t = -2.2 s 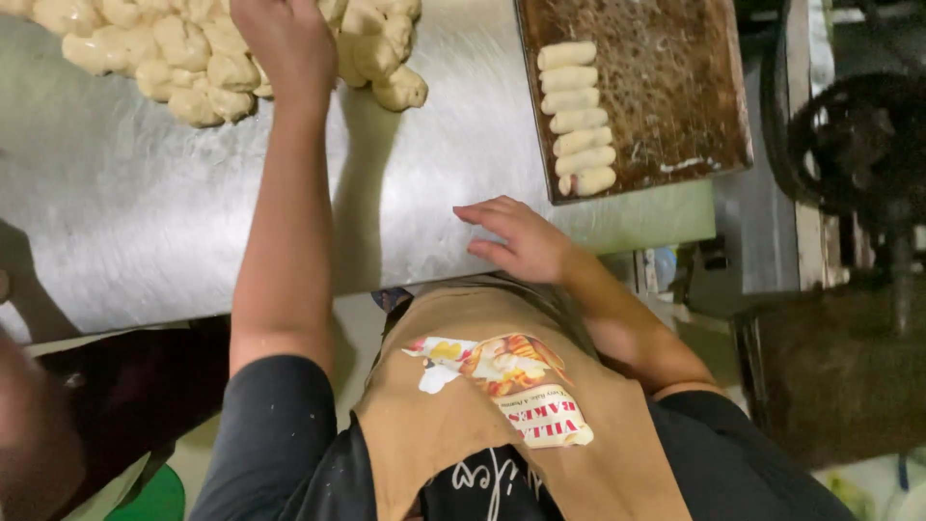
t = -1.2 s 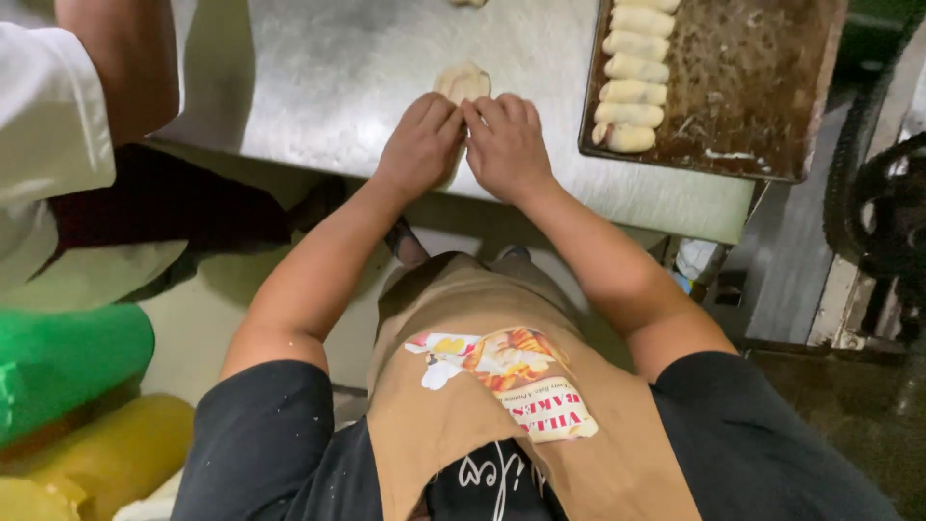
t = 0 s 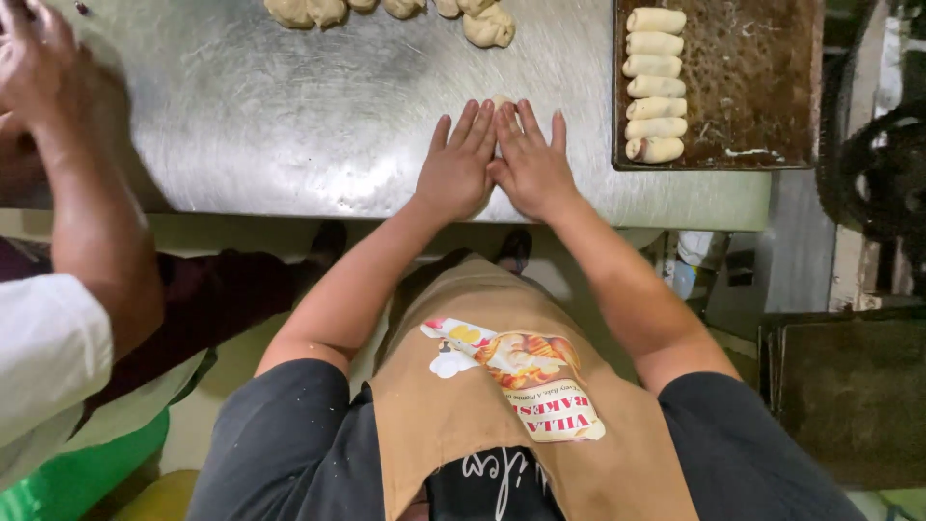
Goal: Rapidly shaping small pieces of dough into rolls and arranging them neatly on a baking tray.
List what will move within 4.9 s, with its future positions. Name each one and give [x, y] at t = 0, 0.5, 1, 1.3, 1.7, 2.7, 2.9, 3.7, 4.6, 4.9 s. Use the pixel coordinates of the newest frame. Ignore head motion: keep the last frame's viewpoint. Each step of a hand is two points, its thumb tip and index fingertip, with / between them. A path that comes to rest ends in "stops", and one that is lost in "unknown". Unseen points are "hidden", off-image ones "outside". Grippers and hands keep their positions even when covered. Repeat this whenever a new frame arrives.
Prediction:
filled dough piece: [499, 119] [511, 130] [506, 142] [502, 153] [505, 179] [654, 6] stops
filled dough piece: [489, 25] [489, 25] [489, 25] [489, 25] [489, 25] [489, 25] [489, 25] [508, 123] [508, 116] [498, 116]
filled dough piece: hidden hidden hidden hidden hidden hidden hidden [440, 54] [394, 52] [394, 52]
left hand: [499, 160]/[500, 116] [500, 123]/[501, 112] [503, 145]/[497, 127] [496, 161]/[488, 144] [501, 186]/[499, 165] [486, 14]/outside outside [413, 52]/[418, 51] [517, 158]/[507, 108] [518, 164]/[508, 141]
right hand: [490, 157]/[497, 109] [504, 134]/[512, 111] [497, 157]/[505, 133] [493, 167]/[500, 152] [499, 190]/[509, 166] [704, 46]/[690, 13] [666, 79]/[652, 48] [492, 145]/[498, 116] [503, 162]/[511, 108] [512, 162]/[507, 135]

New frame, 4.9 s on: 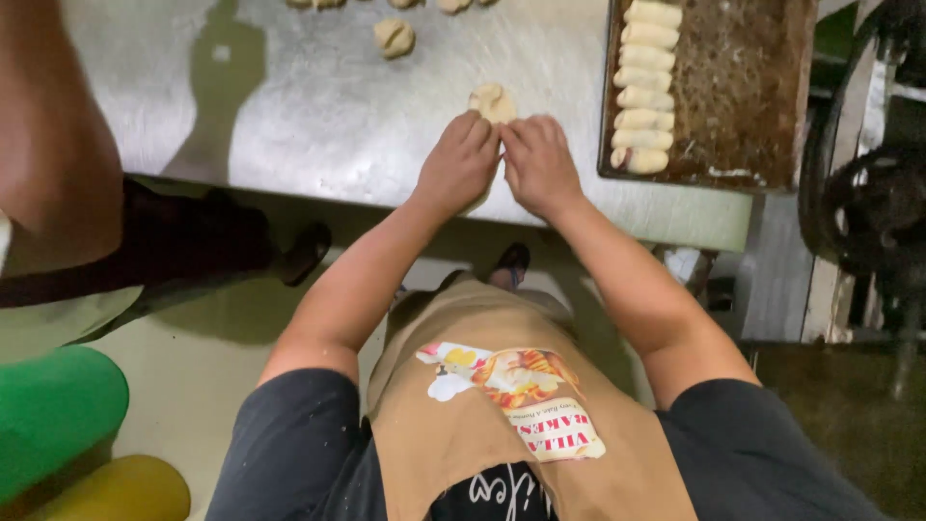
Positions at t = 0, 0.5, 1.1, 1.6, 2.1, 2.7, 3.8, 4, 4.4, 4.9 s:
filled dough piece: [492, 106] [491, 120] [489, 131] [489, 116] [488, 151] outside outside stops
filled dough piece: [394, 38] [394, 38] [394, 38] [394, 38] [394, 38] [394, 38] [443, 102] [438, 106] [430, 112] [418, 75]
left hand: [507, 155]/[499, 131] [486, 208]/[485, 176] [500, 117]/[482, 113] [490, 125]/[479, 93] [480, 152]/[480, 111] outside [436, 100]/[429, 84] [437, 130]/[428, 85] [428, 135]/[420, 86] [409, 115]/[412, 76]
right hand: [501, 152]/[498, 125] [492, 193]/[487, 169] [489, 126]/[507, 114] [472, 130]/[489, 100] [477, 162]/[493, 115] outside [430, 128]/[431, 74] [430, 129]/[437, 80] [425, 142]/[425, 88] [412, 133]/[413, 77]

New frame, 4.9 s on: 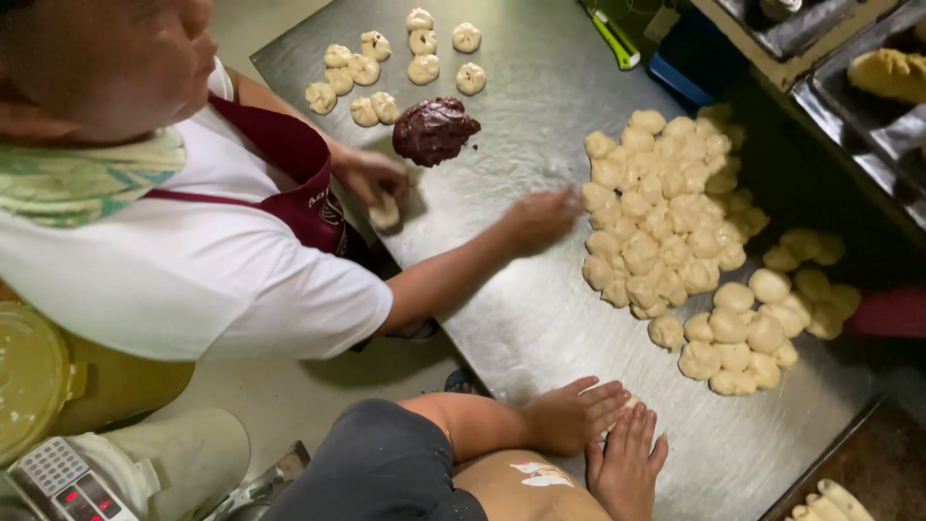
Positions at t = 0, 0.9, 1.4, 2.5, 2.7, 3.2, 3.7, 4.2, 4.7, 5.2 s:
filled dough piece: [629, 405] [627, 399] [628, 395] [642, 423] [634, 437] [625, 434] [619, 422] [618, 439] [611, 443] [610, 462]
left hand: [603, 434]/[626, 408] [600, 436]/[627, 405] [597, 429]/[625, 400] [620, 471]/[631, 455] [606, 505]/[617, 473] [586, 493]/[589, 458] [646, 393]/[653, 368] [622, 438]/[604, 415] [606, 452]/[616, 422] [612, 474]/[614, 457]
right hand: [593, 439]/[627, 411] [591, 434]/[626, 403] [591, 432]/[625, 401] [617, 470]/[633, 448] [605, 504]/[623, 479] [616, 481]/[636, 470] [646, 407]/[665, 379] [611, 452]/[629, 427] [597, 452]/[624, 432] [609, 473]/[622, 458]

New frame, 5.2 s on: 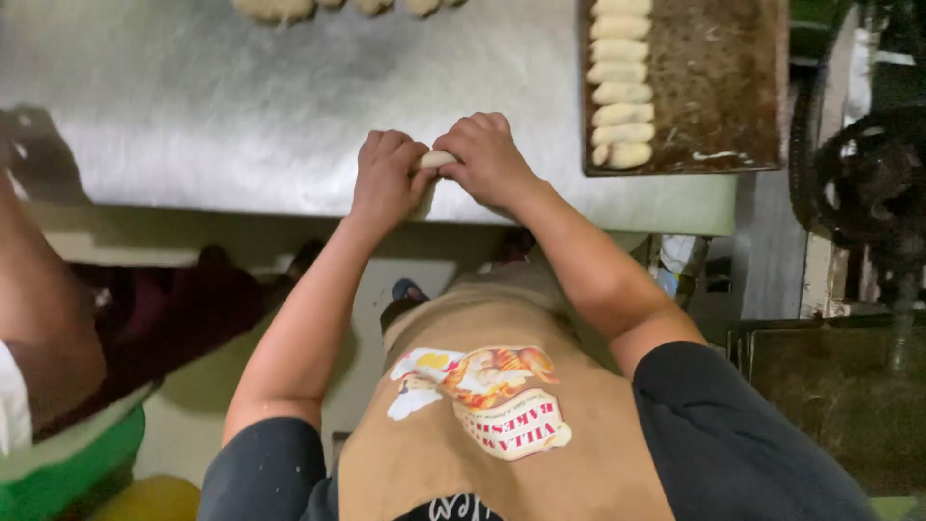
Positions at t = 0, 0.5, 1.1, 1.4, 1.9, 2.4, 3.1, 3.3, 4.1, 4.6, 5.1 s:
filled dough piece: [435, 159] outside outside stops
filled dough piece: hidden hidden hidden [446, 8] [440, 127] [454, 130] [448, 140] [442, 125] [457, 134] [454, 171] [551, 61]
left hand: [437, 162]/[427, 149] outside outside outside [441, 157]/[437, 116] [472, 194]/[462, 178] [451, 135]/[442, 93] [438, 93]/[431, 70] [456, 140]/[445, 121] [451, 182]/[444, 155] [538, 75]/[532, 56]
right hand: [437, 165]/[437, 144] outside outside [551, 100]/[550, 55] [428, 158]/[441, 107] [473, 205]/[468, 173] [444, 152]/[448, 102] [445, 104]/[445, 68] [459, 148]/[460, 124] [452, 190]/[454, 153] [551, 74]/[554, 39]

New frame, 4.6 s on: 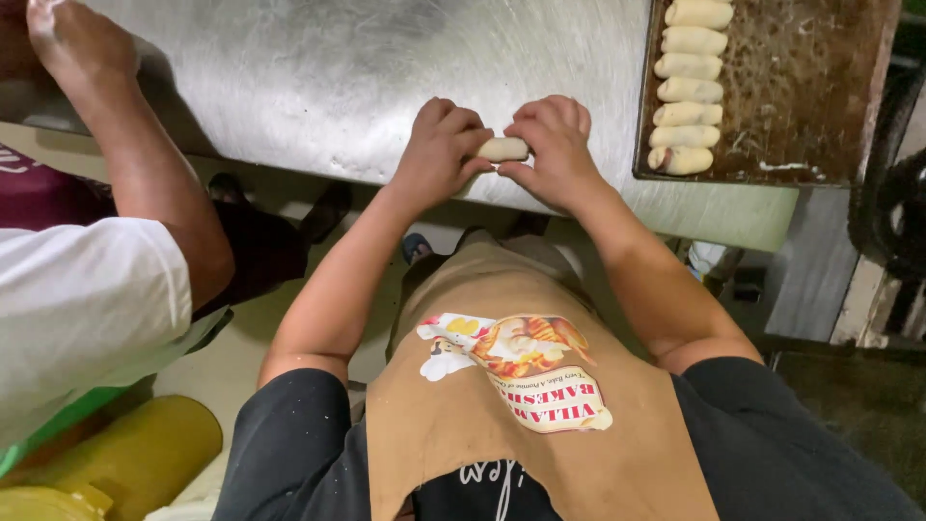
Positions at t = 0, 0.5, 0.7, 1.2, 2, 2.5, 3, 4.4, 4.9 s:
filled dough piece: [502, 149] [626, 38] outside outside stops
filled dough piece: hidden hidden hidden hidden [508, 98] [506, 106] [515, 109] [510, 138] [509, 146]
left hand: [499, 161]/[493, 131] [610, 53]/[606, 30] outside outside [508, 135]/[511, 97] [513, 190]/[506, 150] [508, 122]/[496, 80] [515, 153]/[505, 122] [502, 162]/[500, 126]
right hand: [497, 168]/[505, 129] [624, 53]/[635, 11] outside outside [498, 142]/[516, 91] [522, 182]/[514, 153] [532, 113]/[558, 63] [509, 156]/[519, 129] [513, 164]/[516, 127]

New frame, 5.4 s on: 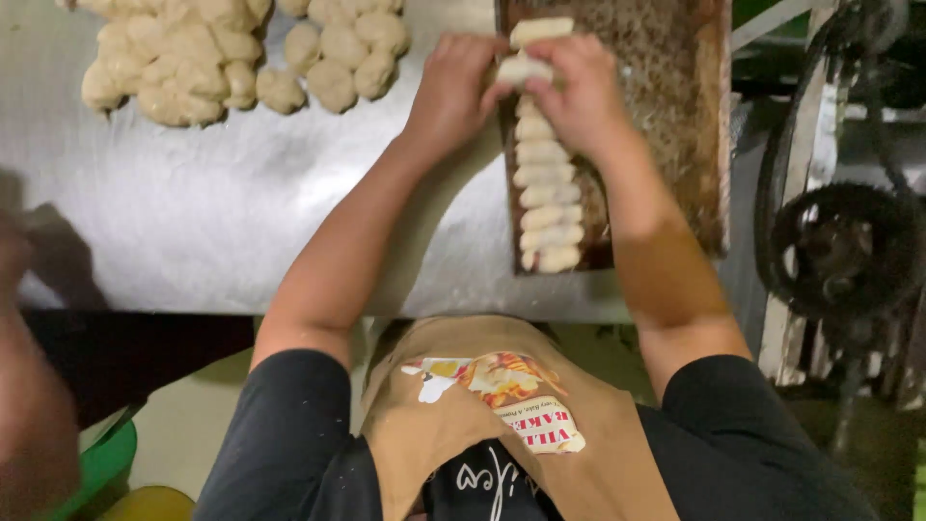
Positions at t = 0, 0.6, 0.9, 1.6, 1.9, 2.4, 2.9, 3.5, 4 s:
filled dough piece: [524, 71] [532, 31] [532, 31] hidden hidden hidden hidden hidden hidden
filled dough piece: [375, 74] [368, 86] [382, 137] [394, 237] [385, 224] [390, 239] [397, 238] [397, 246] [401, 262]
left hand: [508, 90]/[502, 55] [400, 89]/[384, 52] [370, 157]/[372, 133] [386, 285]/[370, 241] [396, 286]/[389, 269] [419, 349]/[399, 319] [376, 246]/[364, 242] [383, 271]/[367, 251] [387, 291]/[377, 268]
right hand: [526, 86]/[525, 53] [567, 79]/[561, 27] [495, 215]/[480, 172] [377, 293]/[372, 245] [397, 291]/[385, 265] [413, 322]/[393, 299] [374, 252]/[385, 232] [387, 276]/[392, 253] [389, 297]/[389, 269]

